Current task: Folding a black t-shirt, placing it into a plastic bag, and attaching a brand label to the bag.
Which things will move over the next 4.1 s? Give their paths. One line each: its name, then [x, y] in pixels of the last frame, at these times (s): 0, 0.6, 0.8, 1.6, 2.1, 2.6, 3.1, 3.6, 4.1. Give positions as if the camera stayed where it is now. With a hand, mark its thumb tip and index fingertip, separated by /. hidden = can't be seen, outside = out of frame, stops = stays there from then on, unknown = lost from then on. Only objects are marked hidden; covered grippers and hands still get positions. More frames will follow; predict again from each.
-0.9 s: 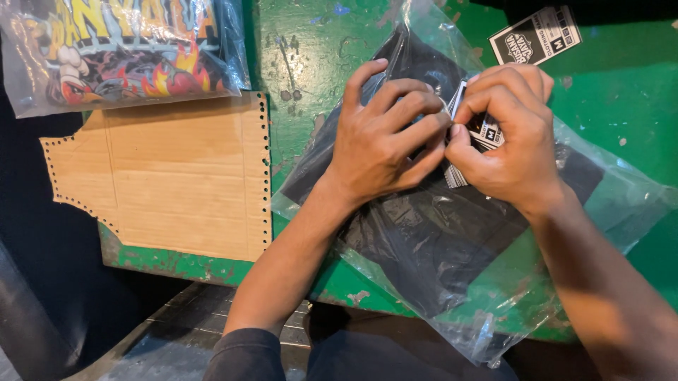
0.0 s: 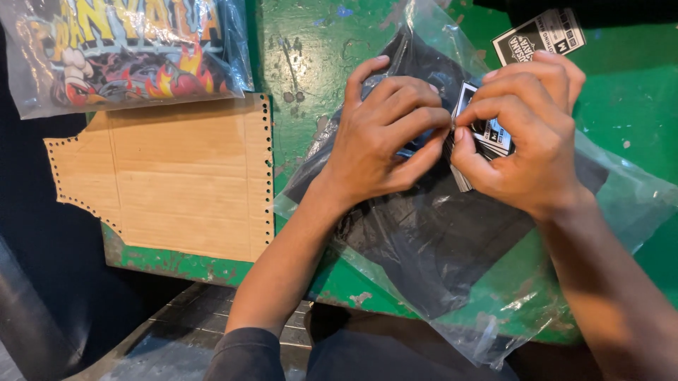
right hand: [458, 119]/[465, 122] [467, 129]/[469, 130] [484, 117]/[490, 118] [457, 124]/[469, 127] [466, 134]/[470, 136] [458, 128]/[469, 129] [465, 126]/[474, 130] [458, 128]/[465, 130] [460, 135]/[466, 133]

